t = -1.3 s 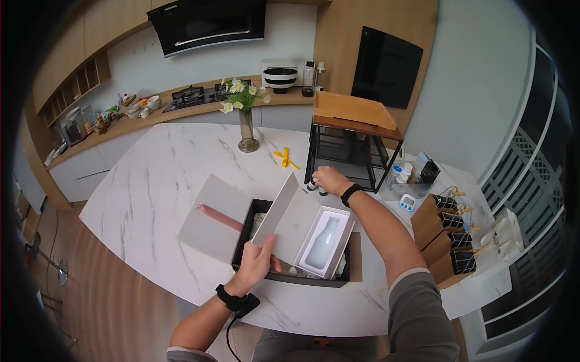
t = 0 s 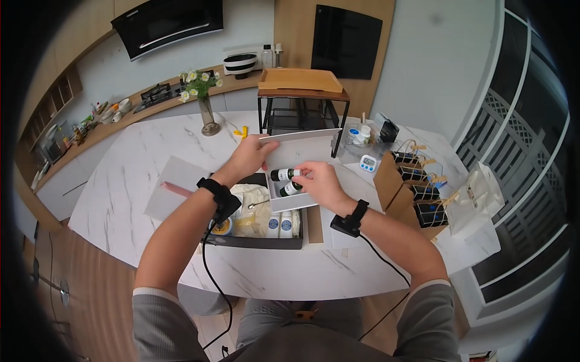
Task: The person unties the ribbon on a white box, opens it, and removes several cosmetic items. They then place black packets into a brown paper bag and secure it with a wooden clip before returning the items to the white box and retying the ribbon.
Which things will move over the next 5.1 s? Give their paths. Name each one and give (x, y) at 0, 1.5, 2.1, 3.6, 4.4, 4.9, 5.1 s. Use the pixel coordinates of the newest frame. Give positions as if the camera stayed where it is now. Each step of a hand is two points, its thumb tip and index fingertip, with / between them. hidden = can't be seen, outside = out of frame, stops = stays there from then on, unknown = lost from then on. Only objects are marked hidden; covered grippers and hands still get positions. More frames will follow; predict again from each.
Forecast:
small white cosmetic box: (297, 174) (299, 177) (306, 187) (270, 175) (263, 191) (248, 196) (248, 196)
left hand: (278, 143)/(276, 150) (280, 144)/(277, 145) (277, 175)/(285, 164) (245, 192)/(254, 152) (224, 203)/(234, 172) (153, 202)/(146, 187) (157, 211)/(152, 196)
right hand: (293, 181)/(294, 173) (304, 185)/(305, 177) (340, 174)/(343, 158) (345, 190)/(350, 175) (361, 195)/(364, 192) (366, 205)/(368, 195) (364, 203)/(371, 193)

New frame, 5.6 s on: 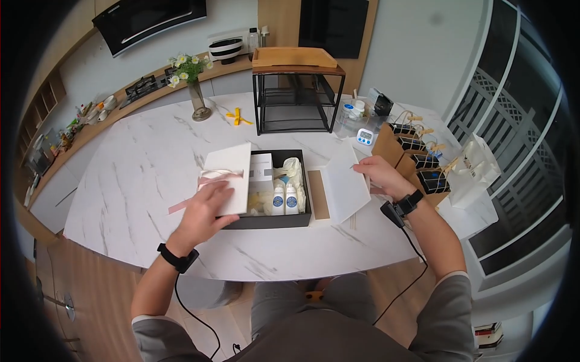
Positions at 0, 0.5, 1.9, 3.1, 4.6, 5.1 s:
large gift box with white lid flaps: (265, 191) (257, 186) (278, 197) (278, 204) stops
pink and cream ribbon: (217, 176) (217, 176) (288, 189) (314, 188) (288, 194) (292, 195)
left hand: (236, 220)/(230, 191) (231, 224)/(223, 186) (262, 246)/(246, 199) (277, 189)/(275, 189) (150, 200)/(151, 200) (265, 211)/(272, 192)
right hand: (353, 165)/(353, 174) (268, 171)/(277, 175) (284, 227)/(281, 225) (324, 197)/(314, 194) (363, 182)/(366, 181) (290, 195)/(288, 187)

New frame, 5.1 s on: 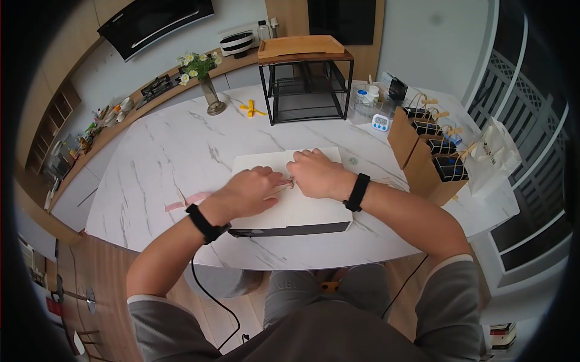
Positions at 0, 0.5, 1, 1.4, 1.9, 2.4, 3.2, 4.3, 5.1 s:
left hand: (273, 199)/(280, 181) (270, 182)/(276, 181) (280, 179)/(278, 183) (281, 186)/(281, 187) (282, 185)/(276, 187) (288, 189)/(286, 184) (279, 179)/(281, 175) (281, 183)/(279, 175) (289, 184)/(280, 179)
right hand: (300, 183)/(298, 175) (292, 180)/(296, 176) (292, 181)/(292, 178) (283, 173)/(291, 179) (288, 194)/(293, 196) (298, 180)/(298, 180) (293, 175)/(289, 174) (291, 177)/(291, 173) (347, 123)/(347, 123)

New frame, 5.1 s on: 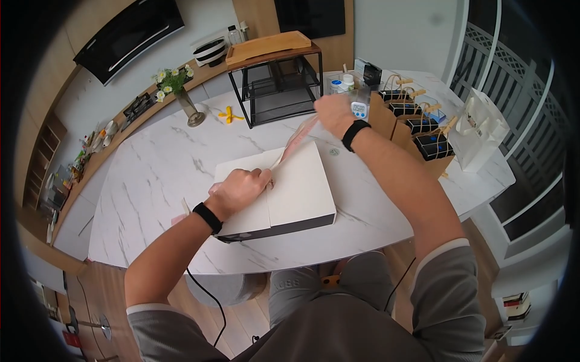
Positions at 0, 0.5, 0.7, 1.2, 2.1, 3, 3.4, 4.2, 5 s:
pink and cream ribbon: (274, 173) (270, 179) (266, 180) (265, 183) (266, 185) (265, 183) (264, 185) (265, 185) (264, 177)
left hand: (269, 184)/(260, 180) (263, 185)/(261, 179) (256, 185)/(254, 183) (248, 186)/(245, 188) (256, 235)/(259, 195) (230, 202)/(242, 193) (229, 202)/(240, 193) (235, 177)/(238, 176) (273, 176)/(267, 190)
right hand: (322, 115)/(322, 116) (278, 175)/(272, 172) (274, 177)/(274, 174) (282, 177)/(287, 178) (284, 182)/(290, 182) (294, 174)/(304, 177) (295, 175)/(303, 178) (292, 193)/(301, 192) (266, 178)/(266, 184)

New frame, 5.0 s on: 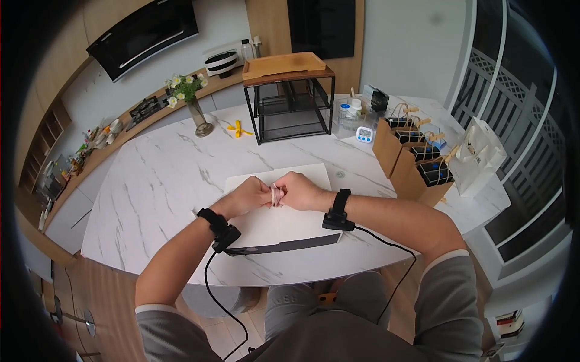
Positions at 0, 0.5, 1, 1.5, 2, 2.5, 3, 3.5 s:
left hand: (284, 194)/(276, 207) (281, 193)/(275, 205) (259, 198)/(255, 203) (242, 201)/(235, 202) (241, 201)/(237, 202) (231, 204)/(229, 205) (235, 200)/(234, 193) (283, 249)/(284, 216)
right hand: (276, 195)/(275, 202) (275, 194)/(279, 195) (294, 196)/(303, 197) (309, 187)/(312, 184) (318, 175)/(317, 176) (329, 178)/(328, 179) (318, 179)/(325, 180) (311, 173)/(314, 160)

